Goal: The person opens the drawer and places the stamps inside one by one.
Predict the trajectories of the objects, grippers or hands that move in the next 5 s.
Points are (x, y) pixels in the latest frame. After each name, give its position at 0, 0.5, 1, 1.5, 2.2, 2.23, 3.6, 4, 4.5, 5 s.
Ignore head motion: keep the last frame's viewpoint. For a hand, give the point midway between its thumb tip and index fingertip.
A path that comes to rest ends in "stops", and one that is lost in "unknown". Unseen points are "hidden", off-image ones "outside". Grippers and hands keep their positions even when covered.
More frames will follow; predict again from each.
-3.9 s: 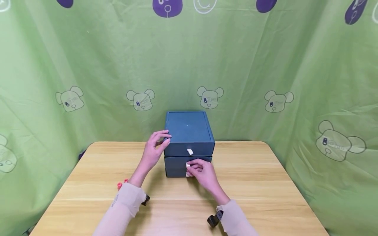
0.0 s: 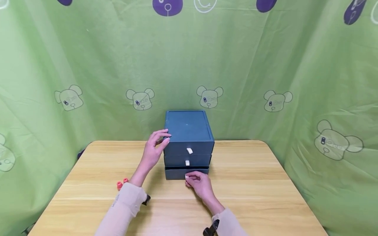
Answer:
blue bottom drawer with white pull tab: (187, 173) (187, 177) (188, 181) (188, 185) (189, 188) stops
left hand: (180, 137) (180, 137) (179, 137) (179, 137) (179, 137) (179, 137) (165, 138) (147, 149) (133, 166) (131, 176)
right hand: (195, 176) (195, 182) (196, 189) (196, 197) (197, 205) (197, 205) (197, 208) stops

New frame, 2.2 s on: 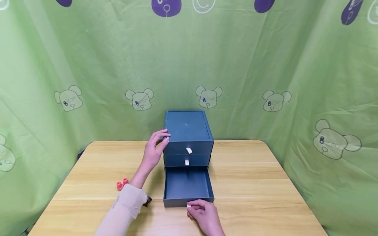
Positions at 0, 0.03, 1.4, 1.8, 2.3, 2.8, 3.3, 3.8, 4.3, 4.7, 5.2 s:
small red stamp: (119, 186) (119, 186) (119, 186) (119, 186) (119, 186) (119, 186) (119, 186) (119, 185) (119, 181) (123, 178) (131, 175)
left hand: (179, 137) (179, 137) (164, 138) (146, 149) (133, 166) (131, 177) (132, 182) (132, 181) (131, 177) (134, 174) (142, 171)

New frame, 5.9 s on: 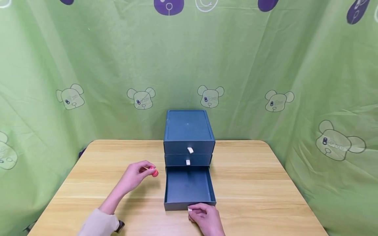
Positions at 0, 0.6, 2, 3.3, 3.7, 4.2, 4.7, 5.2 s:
small red stamp: (154, 172) (174, 173) (202, 180) (206, 186) stops
left hand: (165, 169) (186, 171) (213, 178) (216, 183) stops

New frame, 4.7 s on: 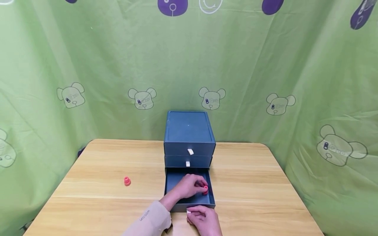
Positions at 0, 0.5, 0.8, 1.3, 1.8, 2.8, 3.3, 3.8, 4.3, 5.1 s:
small red stamp: (127, 182) (127, 182) (127, 182) (127, 182) (127, 182) (127, 182) (127, 181) (128, 180) (129, 180) (137, 176)
left hand: (217, 186) (216, 185) (212, 182) (196, 177) (169, 169) (141, 177) (139, 180) (140, 180) (141, 179) (148, 174)

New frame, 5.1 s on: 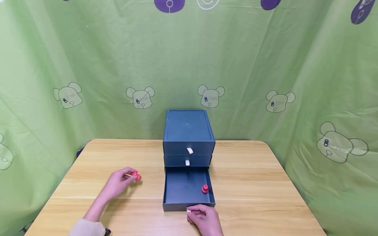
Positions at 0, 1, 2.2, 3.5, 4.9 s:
small red stamp: (136, 176) (155, 174) (182, 177) (189, 182) (188, 183)
left hand: (148, 174) (167, 173) (192, 176) (200, 181) (203, 179)

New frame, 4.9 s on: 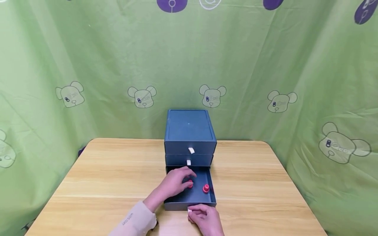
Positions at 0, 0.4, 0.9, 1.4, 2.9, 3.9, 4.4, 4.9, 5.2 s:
blue bottom drawer with white pull tab: (190, 190) (190, 190) (190, 190) (189, 190) (190, 189) (189, 186) (189, 183) (189, 180) (189, 178)
left hand: (204, 179) (206, 161) (183, 136) (181, 138) stops
right hand: (197, 209) (197, 208) (198, 208) (198, 209) (198, 205) (197, 199) (196, 194) (196, 188) (196, 185)

